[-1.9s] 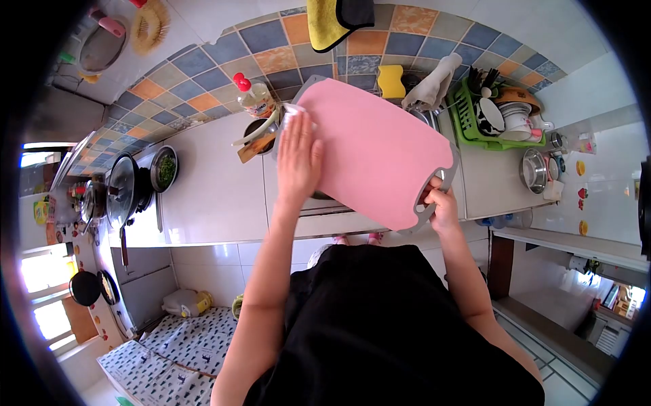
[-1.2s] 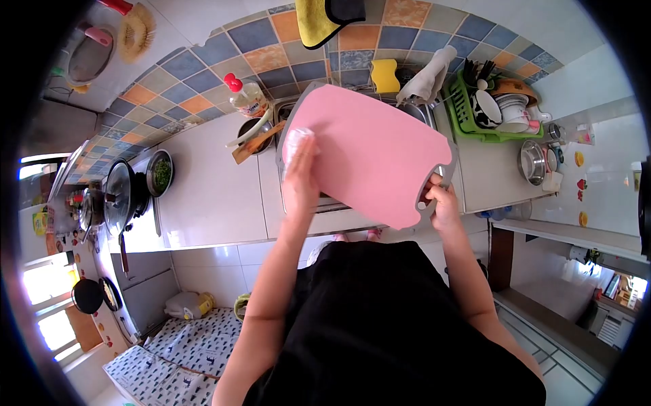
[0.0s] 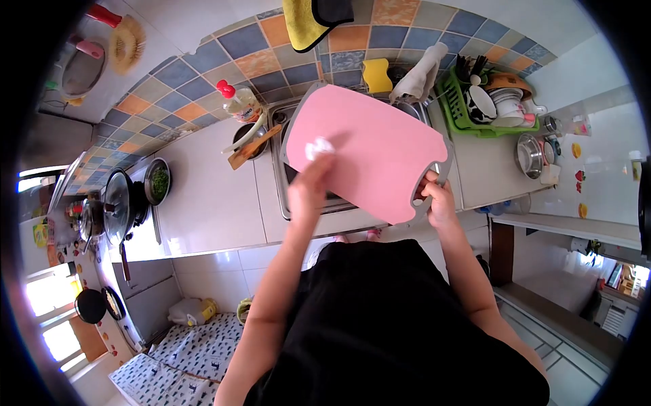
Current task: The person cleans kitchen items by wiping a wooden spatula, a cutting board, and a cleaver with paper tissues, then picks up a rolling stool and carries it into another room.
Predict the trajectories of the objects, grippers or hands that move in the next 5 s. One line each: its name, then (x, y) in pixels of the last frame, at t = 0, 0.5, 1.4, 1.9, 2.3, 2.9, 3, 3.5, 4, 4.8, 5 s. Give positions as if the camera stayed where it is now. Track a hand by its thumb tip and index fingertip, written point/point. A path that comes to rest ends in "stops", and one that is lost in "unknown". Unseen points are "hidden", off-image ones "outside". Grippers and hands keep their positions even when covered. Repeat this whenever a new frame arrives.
pink cutting board: (364, 152) (338, 169) (285, 212) (290, 303) (278, 372) (262, 397) (264, 396) (254, 403) outside outside hidden
white paper tissue: (318, 148) (354, 121) hidden hidden hidden (268, 387) (268, 386) (252, 391) outside outside outside
tree-patterned cloth curtain: (161, 386) (161, 386) (161, 386) (161, 386) (161, 386) (161, 386) (161, 386) (161, 386) (161, 386) (161, 386) outside
left hand: (318, 177)/(329, 160) (358, 159)/(370, 133) (303, 255)/(291, 230) (325, 304)/(312, 293) (301, 364)/(293, 357) (270, 388)/(265, 388) (271, 386)/(266, 387) (253, 392)/(252, 395) (271, 404)/outside outside outside
right hand: (425, 193)/(411, 172) (406, 199)/(391, 186) (368, 197)/(341, 185) (329, 242)/(311, 209) (303, 331)/(288, 348) (261, 377)/(263, 372) (259, 376)/(261, 372) (240, 379)/(238, 382) (262, 402)/outside outside outside

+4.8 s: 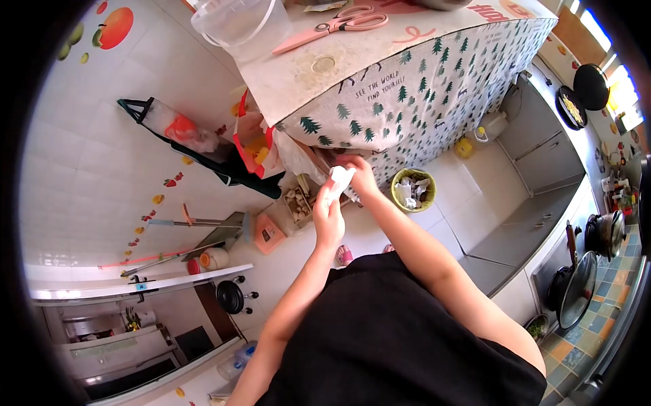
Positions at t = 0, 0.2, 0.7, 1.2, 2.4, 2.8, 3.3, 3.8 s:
white paper tissue: (341, 180) (340, 185) (339, 189) (362, 188) (373, 253) (354, 384) outside hidden
tree-patterned cloth curtain: (402, 89) (404, 89) (400, 87) (410, 100) (438, 95) stops
left hand: (336, 198)/(333, 177) (335, 202)/(332, 181) (331, 206)/(324, 186) (353, 200)/(353, 175) (362, 248)/(383, 246) (359, 383)/(368, 392) outside outside
right hand: (343, 164)/(338, 157) (354, 147)/(344, 141) (367, 129)/(356, 133) (426, 183)/(421, 182) (362, 306)/(363, 297) (359, 390)/(362, 387) outside (328, 402)/(330, 403)

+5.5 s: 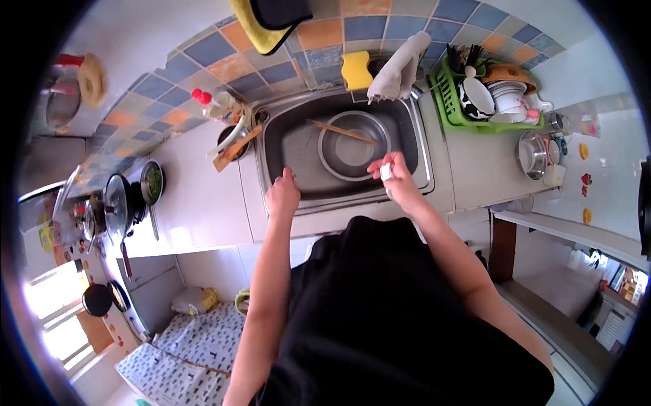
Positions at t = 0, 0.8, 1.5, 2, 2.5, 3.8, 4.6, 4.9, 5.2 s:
white paper tissue: (387, 172) (339, 147) (301, 149) (325, 94) (311, 118) (342, 144) (285, 176) (285, 173) (296, 116)
cleaver with wooden handle: (292, 177) (311, 166) (317, 170) (316, 165) (313, 163) (286, 154) (298, 155) (304, 149) (315, 170)
left hand: (295, 182)/(292, 180) (308, 191)/(304, 191) (319, 207)/(305, 181) (315, 207)/(306, 194) (309, 204)/(300, 180) (291, 179)/(290, 190) (313, 190)/(313, 198) (319, 192)/(321, 196) (336, 203)/(334, 206)
right hand: (384, 182)/(382, 163) (343, 149)/(342, 140) (308, 153)/(305, 146) (329, 98)/(328, 91) (319, 122)/(318, 118) (346, 141)/(345, 137) (298, 179)/(297, 175) (299, 173)/(295, 170) (309, 122)/(308, 115)

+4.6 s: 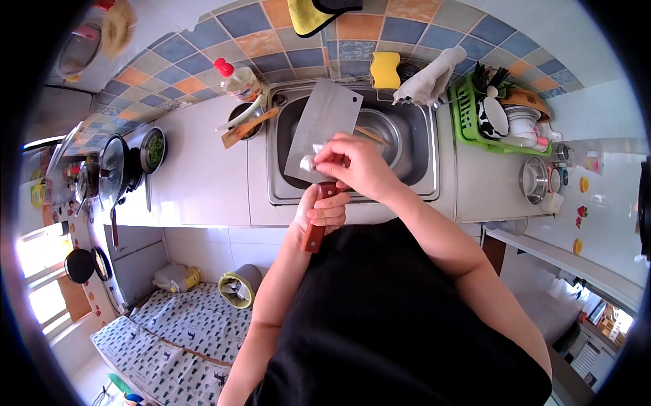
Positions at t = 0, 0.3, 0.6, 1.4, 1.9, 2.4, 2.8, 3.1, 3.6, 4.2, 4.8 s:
white paper tissue: (309, 160) (311, 158) (332, 103) (368, 123) (340, 221) (304, 269) (245, 221) (210, 193) (206, 171) (199, 156) (197, 176)
cleaver with wooden handle: (322, 142) (330, 137) (338, 160) (370, 181) (371, 162) (310, 181) (231, 202) (203, 184) (204, 145) (201, 128) (201, 127)
left hand: (334, 179)/(335, 188) (340, 182)/(343, 187) (357, 196)/(354, 198) (393, 209)/(394, 218) (381, 212)/(391, 221) (316, 213)/(324, 214) (235, 219)/(244, 218) (206, 196)/(211, 198) (207, 153)/(212, 156) (209, 135)/(210, 135) (195, 175)/(202, 166)
right hand: (322, 166)/(322, 162) (325, 160)/(322, 156) (343, 111)/(344, 104) (375, 132)/(378, 126) (351, 225)/(348, 219) (318, 267)/(312, 262) (253, 222)/(253, 218) (217, 195)/(217, 191) (212, 172)/(213, 169) (204, 157)/(206, 154) (203, 170)/(202, 168)

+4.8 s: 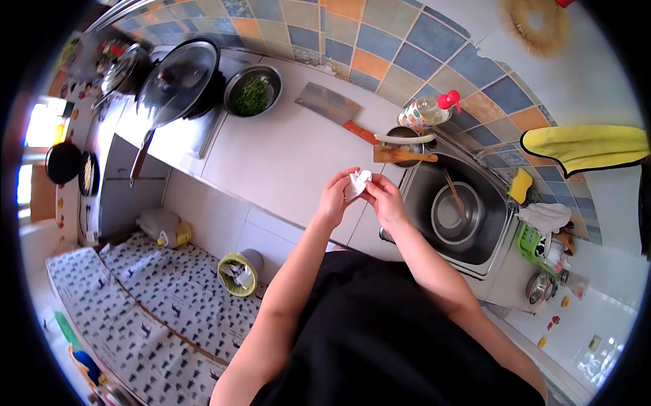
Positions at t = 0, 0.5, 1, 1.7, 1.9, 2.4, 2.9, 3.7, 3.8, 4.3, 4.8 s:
white paper tissue: (357, 184) (348, 272) (305, 329) (217, 341) (217, 341) hidden hidden hidden hidden hidden hidden
yellow and gray towel: (584, 147) (584, 147) (584, 147) (584, 147) (584, 147) (584, 147) (584, 147) (598, 139) (616, 163) (596, 186) (615, 220)
left hand: (348, 177)/(356, 170) (338, 270)/(349, 261) (305, 325)/(302, 317) (226, 336)/(221, 334) (228, 332)/(222, 328) (267, 314)/(265, 304) (412, 285)/(417, 274) (535, 227)/(540, 212) (555, 215)/(560, 191) (548, 193)/(547, 180) (552, 272)/(561, 251)
right hand: (369, 181)/(364, 177) (355, 272)/(353, 271) (322, 335)/(310, 334) (239, 349)/(228, 344) (243, 341)/(234, 335) (270, 321)/(263, 316) (434, 276)/(434, 267) (573, 175)/(581, 179) (582, 201)/(581, 199) (576, 249)/(581, 220) (549, 285)/(551, 263)

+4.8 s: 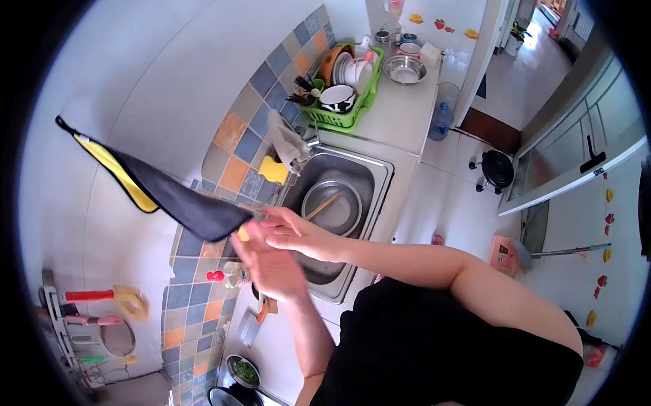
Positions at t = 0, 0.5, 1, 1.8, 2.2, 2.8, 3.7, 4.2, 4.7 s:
yellow and gray towel: (168, 195) (216, 139) stops
black round rolling stool: (496, 170) (496, 170) (496, 170) (496, 170) (496, 170) (498, 169) (535, 145) (543, 215) (478, 330)
left hand: (251, 254)/(242, 227) (431, 180)/(418, 164) (506, 161)/(510, 157) (501, 133)/(501, 135) (484, 157)/(481, 155) (491, 158)/(485, 156) (524, 123)/(523, 129) (537, 188)/(535, 199) (493, 304)/(496, 318)
right hand: (272, 238)/(263, 223) (418, 175)/(414, 178) (522, 184)/(518, 182) (524, 160)/(522, 162) (506, 177)/(506, 185) (504, 180)/(504, 187) (538, 153)/(539, 169) (540, 210)/(538, 233) (478, 324)/(466, 348)

